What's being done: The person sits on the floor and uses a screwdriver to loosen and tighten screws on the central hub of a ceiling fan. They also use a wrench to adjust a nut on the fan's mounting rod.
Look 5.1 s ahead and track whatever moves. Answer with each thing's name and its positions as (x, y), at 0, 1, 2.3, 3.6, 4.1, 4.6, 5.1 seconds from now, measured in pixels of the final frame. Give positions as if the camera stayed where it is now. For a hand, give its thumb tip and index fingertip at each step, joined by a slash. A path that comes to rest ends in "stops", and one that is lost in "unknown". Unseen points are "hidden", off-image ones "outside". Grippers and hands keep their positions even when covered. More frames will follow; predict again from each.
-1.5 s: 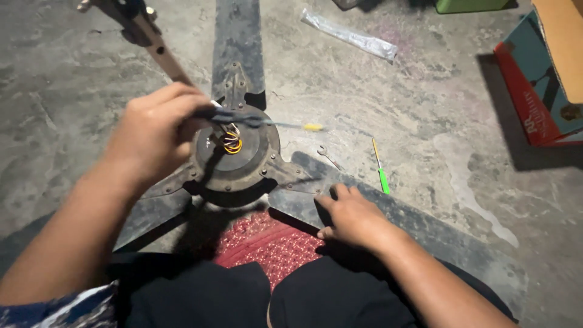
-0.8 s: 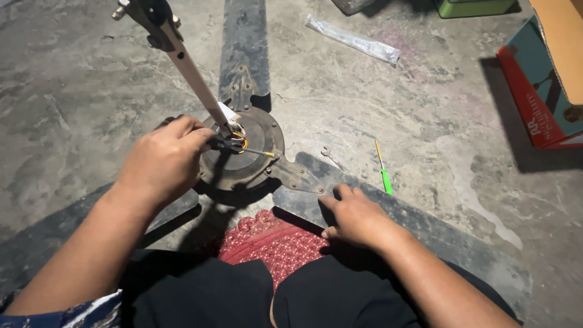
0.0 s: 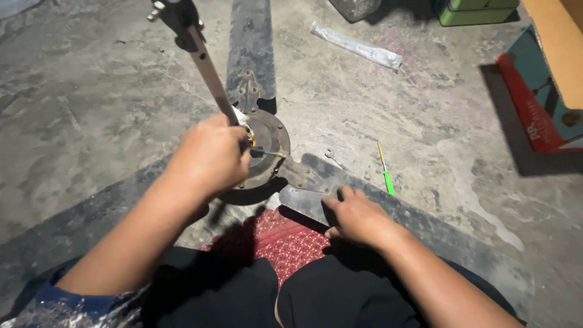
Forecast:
black-handled screwdriver: (251, 149) (282, 169) (335, 126) (321, 127) (321, 131) (314, 133) (309, 136)
left hand: (246, 152)/(241, 144) (289, 171)/(280, 156) (248, 199)/(207, 146) (247, 198)/(207, 145) stops
right hand: (329, 240)/(324, 200) (289, 191)/(285, 146) (337, 121)/(346, 107) (315, 123)/(328, 113) (319, 135)/(323, 119) (306, 134)/(316, 128) (307, 145)/(313, 116)

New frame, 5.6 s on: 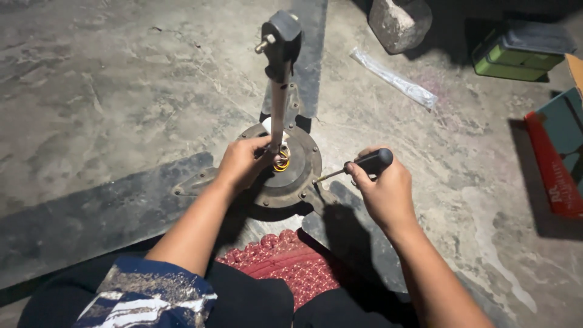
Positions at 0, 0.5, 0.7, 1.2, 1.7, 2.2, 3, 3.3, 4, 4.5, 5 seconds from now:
black-handled screwdriver: (355, 167) (355, 168) (352, 169) (354, 167) (352, 163) (354, 163) (367, 163) (372, 163) (342, 171) (341, 170) (351, 166)
right hand: (349, 166)/(363, 156) (354, 171)/(363, 157) (348, 175)/(358, 163) (351, 168)/(377, 142) (354, 161)/(379, 131) (373, 160)/(370, 136) (390, 154)/(400, 132) (396, 155)/(407, 134) (350, 168)/(360, 147) (343, 168)/(353, 144) (359, 169)/(369, 136)

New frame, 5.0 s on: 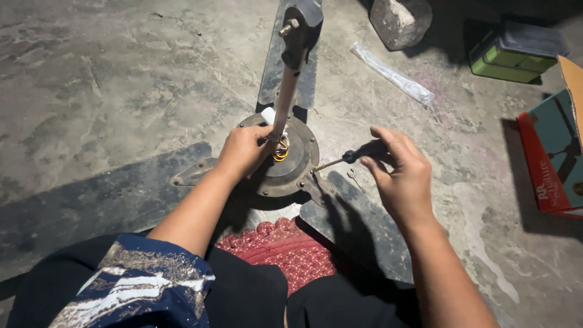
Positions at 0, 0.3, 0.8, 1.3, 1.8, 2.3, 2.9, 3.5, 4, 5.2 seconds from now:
black-handled screwdriver: (353, 156) (354, 156) (350, 155) (351, 157) (361, 160) (360, 162) (357, 158) (342, 162) (343, 159) (352, 154)
right hand: (361, 159)/(372, 127) (370, 153)/(382, 126) (364, 157)/(375, 132) (369, 155)/(378, 135) (381, 147)/(401, 150) (377, 153)/(398, 151) (386, 157)/(374, 140) (349, 159)/(367, 143) (350, 166)/(360, 142) (373, 147)/(376, 134)

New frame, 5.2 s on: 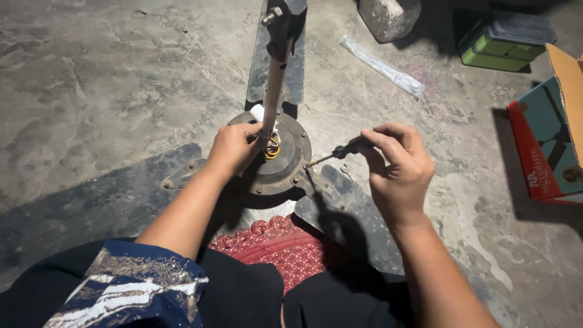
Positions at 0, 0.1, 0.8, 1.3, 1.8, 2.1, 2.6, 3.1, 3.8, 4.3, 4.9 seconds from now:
right hand: (363, 143)/(365, 129) (364, 146)/(362, 131) (362, 145)/(359, 135) (356, 150)/(365, 128) (374, 148)/(360, 133) (365, 146)/(358, 139) (362, 143)/(363, 129) (351, 152)/(350, 138) (367, 146)/(357, 141) (362, 149)/(357, 128) (359, 145)/(356, 126)

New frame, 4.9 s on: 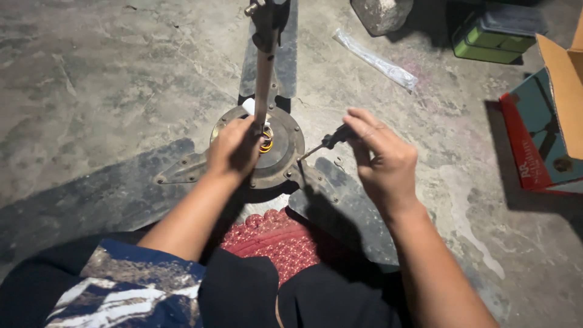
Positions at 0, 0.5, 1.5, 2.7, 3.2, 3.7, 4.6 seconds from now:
black-handled screwdriver: (330, 140) (341, 143) (324, 136) (321, 148) (328, 141) stops
three-blade ceiling fan with mounting rod: (261, 147) (261, 144) (257, 142) (260, 138) stops
left hand: (264, 137)/(259, 116) (300, 179)/(300, 195) (304, 172)/(309, 184) (306, 172)/(309, 186) (305, 172)/(307, 182) stops
right hand: (350, 137)/(347, 118) (363, 137)/(362, 117) (324, 122)/(349, 110) (340, 149)/(336, 122) (346, 137)/(335, 107) (323, 125)/(334, 103) (338, 134)/(333, 106)

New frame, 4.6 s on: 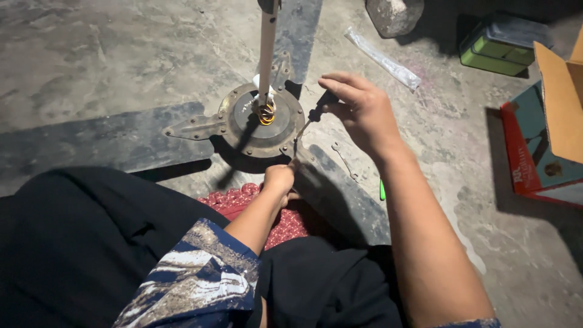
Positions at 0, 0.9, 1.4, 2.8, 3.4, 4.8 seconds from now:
right hand: (324, 109)/(320, 81) (309, 99)/(317, 65) (316, 100)/(316, 73) (333, 107)/(323, 74) (325, 108)/(318, 77) (326, 110)/(330, 90)

